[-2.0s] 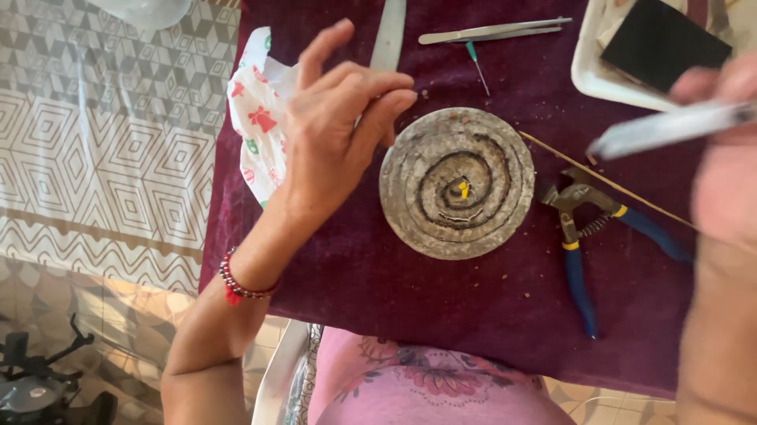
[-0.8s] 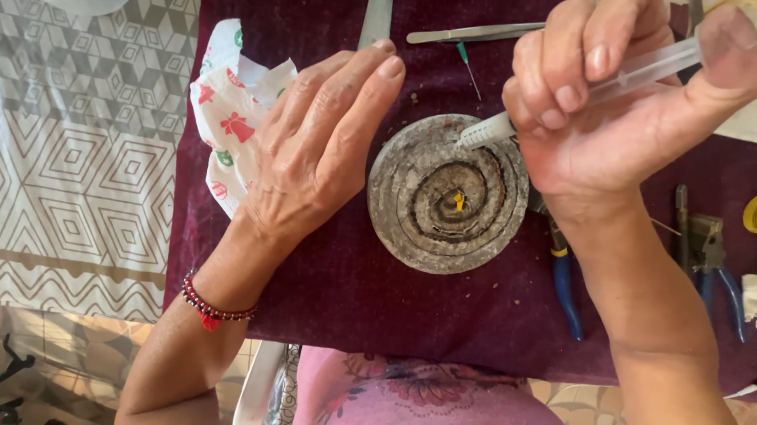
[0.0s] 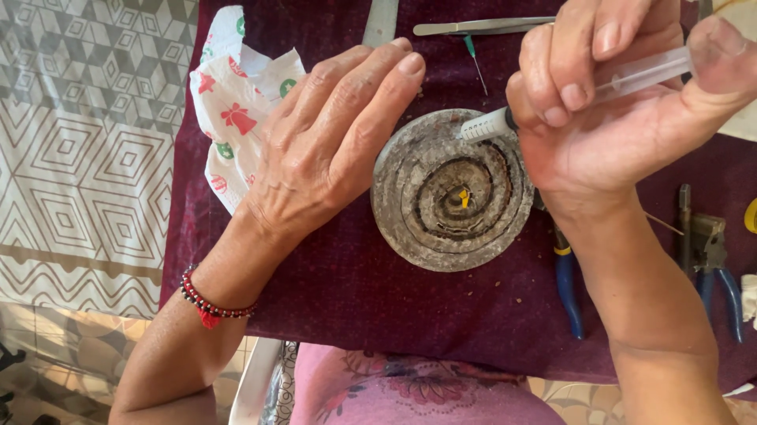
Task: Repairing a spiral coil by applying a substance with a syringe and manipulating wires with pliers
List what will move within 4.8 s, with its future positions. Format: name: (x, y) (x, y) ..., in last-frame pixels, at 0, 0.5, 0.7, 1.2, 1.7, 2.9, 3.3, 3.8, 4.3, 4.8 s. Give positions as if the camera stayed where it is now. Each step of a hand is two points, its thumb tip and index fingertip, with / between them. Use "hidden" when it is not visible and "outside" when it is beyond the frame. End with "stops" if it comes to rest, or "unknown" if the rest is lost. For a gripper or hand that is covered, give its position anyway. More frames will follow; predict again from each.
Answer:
clear plastic syringe: (585, 91) (587, 90) (589, 93) (586, 100) (586, 101) hidden outside (691, 149) (634, 153) (620, 152)
left hand: (403, 92)/(410, 67) (402, 96)/(412, 68) (397, 98)/(411, 69) (398, 97)/(411, 69) (398, 99)/(411, 67) (447, 105)/(473, 90) (490, 111)/(501, 106) (551, 123)/(567, 114) (486, 129)/(475, 137) (481, 131)/(477, 139)
right hand: (702, 27)/(606, 56) (705, 25)/(609, 51) (708, 30)/(614, 50) (699, 39)/(609, 50) (698, 45)/(609, 43) outside (716, 169)/(684, 132) (669, 162)/(658, 194) (616, 158)/(642, 177) (610, 160)/(643, 170)

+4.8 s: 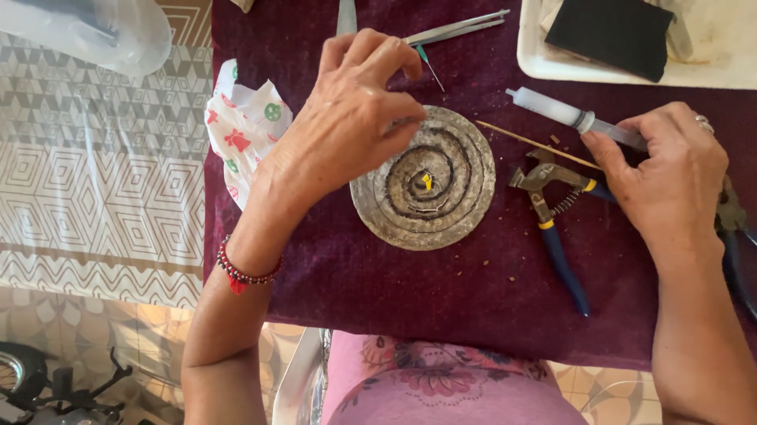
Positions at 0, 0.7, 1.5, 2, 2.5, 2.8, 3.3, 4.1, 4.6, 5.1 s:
left hand: (417, 116)/(413, 123) (422, 114)/(419, 122) (425, 120)/(418, 128) (433, 117)/(423, 123) (432, 117)/(423, 127) (432, 115)/(423, 127) (370, 108)/(406, 99) (333, 113)/(360, 124) (334, 112)/(362, 125) (352, 113)/(361, 99)
right hand: (588, 131)/(623, 136) (586, 135)/(624, 133) (535, 158)/(547, 155) (504, 150)/(520, 99) (499, 152)/(513, 100) (497, 155)/(508, 102) (496, 155)/(494, 108) (429, 162)/(417, 126) (447, 163)/(443, 113) (549, 111)/(545, 83)

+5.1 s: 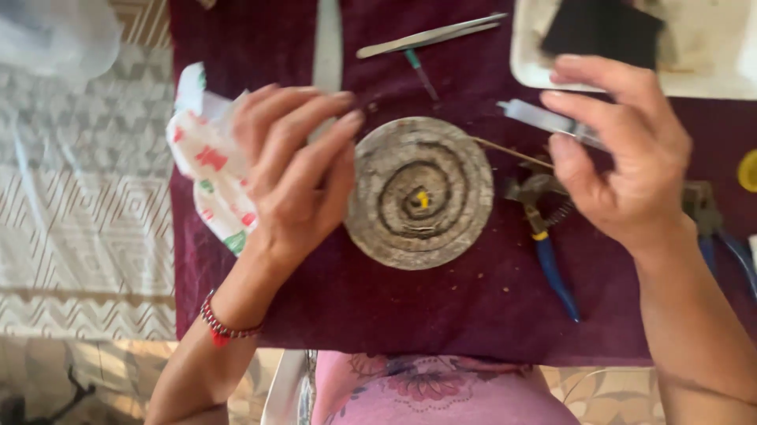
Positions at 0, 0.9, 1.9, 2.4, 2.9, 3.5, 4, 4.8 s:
nippers with blue and yellow handles: (550, 218) (586, 190) (695, 174) (640, 167) (571, 191) (561, 210) stops
small dark tile chip: hidden hidden hidden hidden (543, 141) (570, 185) stops
left hand: (345, 135)/(356, 120) (489, 152)/(580, 134) (554, 129)/(536, 137) (569, 136)/(581, 84) (529, 156)/(533, 128) (563, 217)/(565, 195) (563, 204)/(565, 188) (573, 198)/(574, 189)
right hand: (557, 131)/(550, 98) (610, 254)/(657, 169) (648, 260)/(641, 218) (613, 217)/(608, 196) (558, 232)/(554, 202) (554, 254)/(543, 216) (563, 260)/(546, 233) (562, 267)/(546, 247)

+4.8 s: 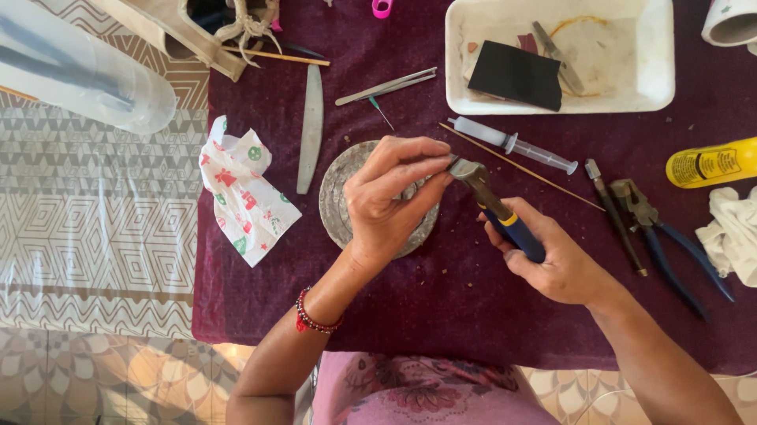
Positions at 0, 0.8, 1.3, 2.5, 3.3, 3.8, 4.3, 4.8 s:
nippers with blue and yellow handles: (498, 209) (500, 210) (503, 216) (522, 198) (483, 195) stops
small dark tile chip: (452, 159) (456, 161) (455, 171) (437, 176) (385, 157) (362, 149) (360, 147) hidden
left hand: (455, 169)/(451, 161) (456, 173)/(456, 162) (448, 179)/(457, 170) (431, 179)/(440, 171) (359, 162)/(360, 158) (364, 154)/(363, 155) (352, 151)/(348, 128) (362, 155)/(354, 129)
right hand: (505, 254)/(486, 236) (505, 250)/(492, 238) (503, 251)/(491, 246) (517, 239)/(546, 189) (472, 229)/(495, 193) (430, 224)/(431, 220) (434, 228)/(435, 224) (431, 233)/(431, 229)

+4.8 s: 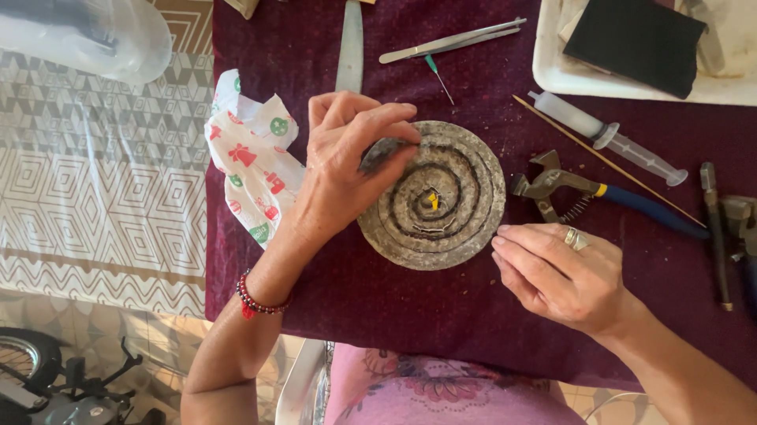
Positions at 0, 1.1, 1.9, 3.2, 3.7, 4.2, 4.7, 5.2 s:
left hand: (414, 141)/(412, 110) (421, 139)/(412, 108) (422, 141)/(415, 104) (343, 151)/(333, 108) (369, 126)/(356, 73) (411, 118)/(406, 88) (413, 136)/(408, 84) (528, 111)/(573, 111)
right hand: (494, 250)/(493, 244) (494, 253)/(493, 245) (492, 254)/(490, 245) (480, 137)/(466, 64) (495, 119)/(492, 64) (515, 112)/(512, 74) (580, 133)/(574, 112) (545, 278)/(622, 174)

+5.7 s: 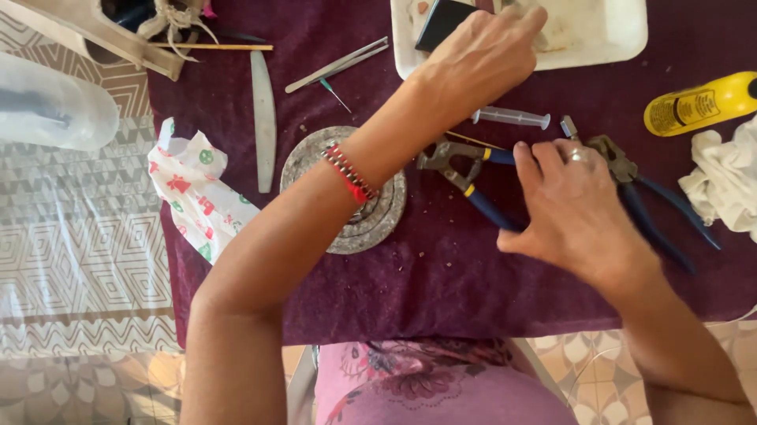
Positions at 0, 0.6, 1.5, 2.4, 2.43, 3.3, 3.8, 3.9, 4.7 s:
nippers with blue and yellow handles: (478, 172) (524, 101) (490, 135) (490, 140) (490, 139) (489, 137) (484, 134) (483, 133) (490, 136)
black square tile: (455, 26) (442, 16) outside (455, 0) (456, 0) (467, 5) outside outside (456, 8)
left hand: (506, 46)/(506, 61) outside/(392, 20) (420, 34)/(429, 17) (434, 12)/outside (434, 12)/outside (438, 2)/outside (412, 8)/outside (415, 9)/outside (431, 13)/outside
right hand: (499, 239)/(522, 143) (503, 163)/(505, 161) (491, 197)/(476, 156) (477, 180)/(477, 171) (478, 179)/(479, 172) (473, 180)/(481, 187) (474, 193)/(463, 166) (476, 192)/(463, 162) (465, 180)/(479, 195)

